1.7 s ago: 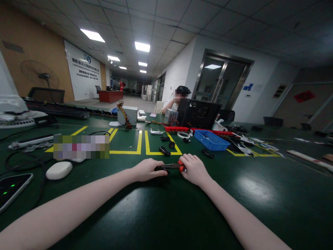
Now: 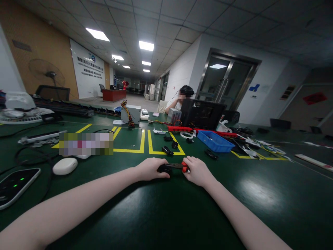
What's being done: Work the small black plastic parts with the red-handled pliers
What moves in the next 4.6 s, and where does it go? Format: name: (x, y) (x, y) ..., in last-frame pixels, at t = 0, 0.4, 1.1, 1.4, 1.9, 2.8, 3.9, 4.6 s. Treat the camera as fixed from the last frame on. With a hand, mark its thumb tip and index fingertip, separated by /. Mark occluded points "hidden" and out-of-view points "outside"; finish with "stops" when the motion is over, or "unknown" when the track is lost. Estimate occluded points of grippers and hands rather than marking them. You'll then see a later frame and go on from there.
red-handled needle-nose pliers: (182, 167) (182, 165) (182, 165) (183, 165) (182, 165) (183, 163) (185, 161) (183, 155)
left hand: (169, 176)/(168, 168) (168, 175)/(170, 165) (169, 173)/(170, 165) (168, 174)/(171, 164) (169, 174)/(171, 165) (164, 169)/(169, 165) (168, 172)/(166, 168) (169, 166)/(170, 161)
right hand: (186, 170)/(185, 167) (186, 168)/(184, 166) (185, 168)/(184, 165) (185, 168)/(184, 166) (186, 167)/(183, 163) (181, 165)/(185, 162) (189, 166)/(190, 154) (187, 161)/(189, 151)

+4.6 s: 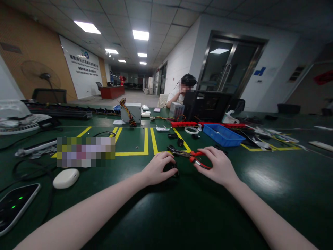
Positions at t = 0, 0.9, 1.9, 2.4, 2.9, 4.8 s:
red-handled needle-nose pliers: (191, 156) (194, 158) (197, 163) (197, 164) (197, 163) (193, 163)
small black plastic part: (171, 168) (170, 172) (170, 175) (171, 177) (171, 177) (167, 167)
left hand: (177, 171)/(177, 165) (177, 180)/(180, 168) (179, 173)/(176, 173) unknown
right hand: (197, 164)/(198, 152) (199, 166)/(198, 153) (200, 170)/(202, 158) (201, 170)/(200, 159) (200, 170)/(201, 158) (197, 170)/(197, 158)

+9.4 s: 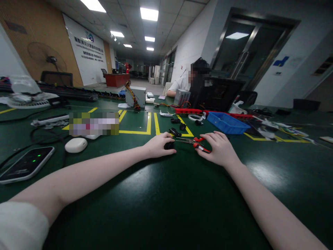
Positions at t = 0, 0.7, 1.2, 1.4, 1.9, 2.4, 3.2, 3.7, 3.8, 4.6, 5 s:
red-handled needle-nose pliers: (195, 142) (192, 145) (190, 147) (190, 147) (192, 145) (193, 144) (195, 144) (194, 145) stops
right hand: (197, 149)/(199, 137) (195, 151)/(195, 142) (193, 153)/(194, 146) (193, 152)/(194, 145) (196, 151)/(196, 143) (196, 150)/(197, 142) (198, 150)/(198, 141) (197, 151)/(198, 142) (197, 151)/(197, 142) (195, 152)/(195, 144) (196, 152)/(196, 145)

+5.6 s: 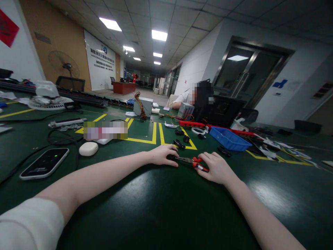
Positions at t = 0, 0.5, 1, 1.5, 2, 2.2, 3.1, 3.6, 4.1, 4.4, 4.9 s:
red-handled needle-nose pliers: (194, 162) (195, 161) (196, 161) (196, 161) (195, 161) (193, 161) (194, 160) (196, 160) (200, 160) stops
left hand: (177, 167)/(180, 159) (176, 166)/(180, 159) (176, 162)/(182, 158) (177, 161)/(179, 159) (174, 157)/(176, 158) (174, 158)/(175, 158) (174, 158)/(177, 157) (177, 165)/(181, 152) (178, 165)/(183, 151) (178, 164)/(182, 151) (177, 164)/(182, 155)

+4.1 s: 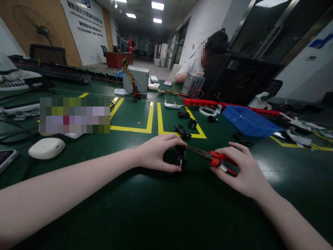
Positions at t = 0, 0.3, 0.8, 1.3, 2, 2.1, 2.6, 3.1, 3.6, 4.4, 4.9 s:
red-handled needle-nose pliers: (214, 158) (215, 159) (214, 159) (214, 159) (215, 159) (215, 159) (214, 159) (214, 159) (212, 159) (210, 160) (207, 162)
left hand: (180, 171)/(189, 147) (180, 170)/(188, 149) (179, 170)/(187, 155) (179, 169)/(183, 150) (180, 170)/(186, 154) (180, 170)/(187, 154) (180, 170)/(188, 153) (180, 169)/(186, 152) (181, 169)/(185, 153) (179, 167)/(186, 154) (177, 172)/(183, 159)

